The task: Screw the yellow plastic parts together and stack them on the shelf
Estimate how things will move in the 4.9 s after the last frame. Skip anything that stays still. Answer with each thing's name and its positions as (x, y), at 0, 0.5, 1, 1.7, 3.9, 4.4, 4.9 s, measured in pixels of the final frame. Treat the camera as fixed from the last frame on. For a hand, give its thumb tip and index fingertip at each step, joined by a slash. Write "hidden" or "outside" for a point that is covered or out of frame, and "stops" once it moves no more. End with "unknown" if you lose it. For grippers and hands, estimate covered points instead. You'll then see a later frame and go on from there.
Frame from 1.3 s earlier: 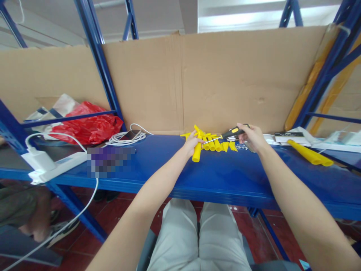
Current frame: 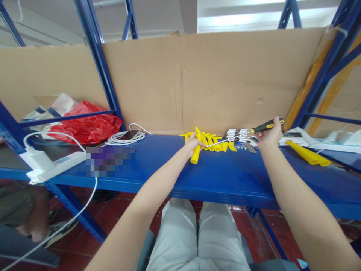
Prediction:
black and yellow screwdriver: (248, 132) (255, 130) (254, 130) (254, 130) (252, 126) (238, 122) (234, 124)
yellow T-shaped plastic scraper: (197, 148) (198, 147) (201, 148) (202, 148) (201, 147) (193, 144) (191, 143)
left hand: (204, 145)/(198, 129) (205, 144)/(202, 131) (208, 147)/(207, 133) (210, 148)/(209, 133) (206, 146)/(205, 132) (200, 141)/(197, 127) (199, 141)/(195, 127)
right hand: (276, 119)/(272, 124) (288, 122)/(281, 125) (288, 121)/(281, 124) (288, 121)/(282, 123) (285, 114)/(278, 119) (274, 115)/(263, 118) (273, 112)/(264, 119)

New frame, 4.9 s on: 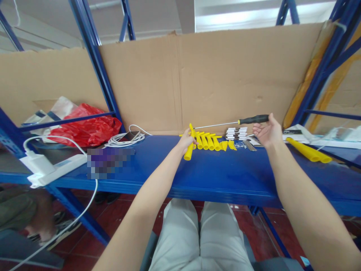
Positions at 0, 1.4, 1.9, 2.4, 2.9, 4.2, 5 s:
left hand: (198, 141)/(194, 127) (196, 135)/(190, 118) (195, 139)/(189, 122) stops
right hand: (272, 110)/(264, 117) (267, 112)/(265, 120) (264, 114)/(263, 122) stops

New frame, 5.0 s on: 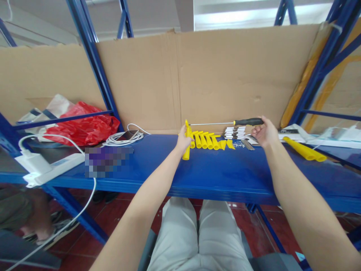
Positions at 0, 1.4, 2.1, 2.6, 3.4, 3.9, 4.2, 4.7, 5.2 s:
black and yellow screwdriver: (228, 123) (229, 123) (228, 122) (231, 123) (235, 128) (231, 135) (228, 137) (221, 145) (219, 150)
yellow T-shaped plastic scraper: (187, 141) hidden (188, 142) (190, 143) (190, 144) (191, 146) (192, 147) (193, 148) (195, 150)
right hand: (262, 114)/(259, 120) (260, 113)/(260, 123) (262, 111)/(259, 121) (264, 111)/(264, 124) (265, 117)/(264, 124) (256, 120)/(259, 126) (250, 124)/(251, 127) (237, 141)/(237, 145) (240, 144)/(241, 150)

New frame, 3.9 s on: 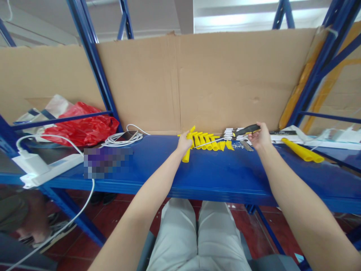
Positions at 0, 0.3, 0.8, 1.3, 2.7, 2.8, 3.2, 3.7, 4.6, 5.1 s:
black and yellow screwdriver: (230, 136) (227, 138) (220, 146) (218, 151) stops
black and white packaging card: hidden hidden hidden hidden hidden hidden (261, 137) (252, 120) (217, 128) (211, 131)
right hand: (255, 121)/(258, 127) (249, 125)/(249, 128) (236, 142)/(236, 146) (239, 145)/(240, 151) (239, 131)/(244, 128) (243, 133)/(247, 131) (247, 143)/(253, 139) (248, 121)/(262, 120) (214, 129)/(220, 126) (212, 136)/(214, 126)

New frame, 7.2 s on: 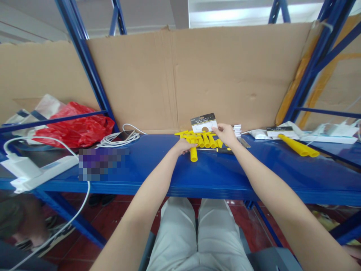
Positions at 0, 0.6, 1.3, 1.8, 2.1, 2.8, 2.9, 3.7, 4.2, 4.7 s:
yellow T-shaped plastic scraper: (193, 149) (181, 134) (189, 136) (195, 137) (201, 141) (207, 144) (208, 143) (209, 144) (210, 146) (214, 143)
black and white packaging card: (204, 124) (204, 123) (192, 132) (192, 132) (195, 128) (201, 125) (202, 124) (200, 127) (200, 127) (207, 119)
left hand: (198, 145)/(193, 143) (183, 127)/(180, 133) unknown
right hand: (210, 126)/(214, 132) (212, 123)/(214, 128) (198, 132)/(203, 136) (198, 132)/(203, 136) (201, 129)/(206, 134) (206, 126)/(211, 132) (208, 126)/(212, 131) (209, 127)/(217, 128) (199, 137)/(203, 134) (207, 134)/(201, 131)

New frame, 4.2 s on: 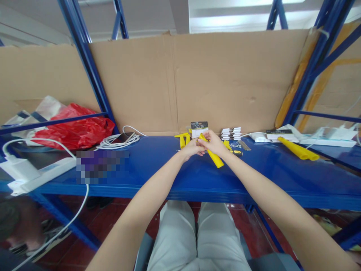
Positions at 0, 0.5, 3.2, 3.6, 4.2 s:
yellow T-shaped plastic scraper: (210, 149) (214, 146) (298, 146) stops
black and white packaging card: (200, 129) (207, 122) (281, 133) stops
yellow T-shaped plastic handle: (182, 141) (182, 141) (181, 141) (189, 136) (206, 128)
left hand: (209, 150)/(208, 142) (205, 149)/(201, 135) (183, 145)/(177, 140) unknown
right hand: (199, 140)/(203, 136) (207, 136)/(201, 134) (232, 136)/(227, 136) (231, 136)/(226, 136) (229, 123)/(226, 126)

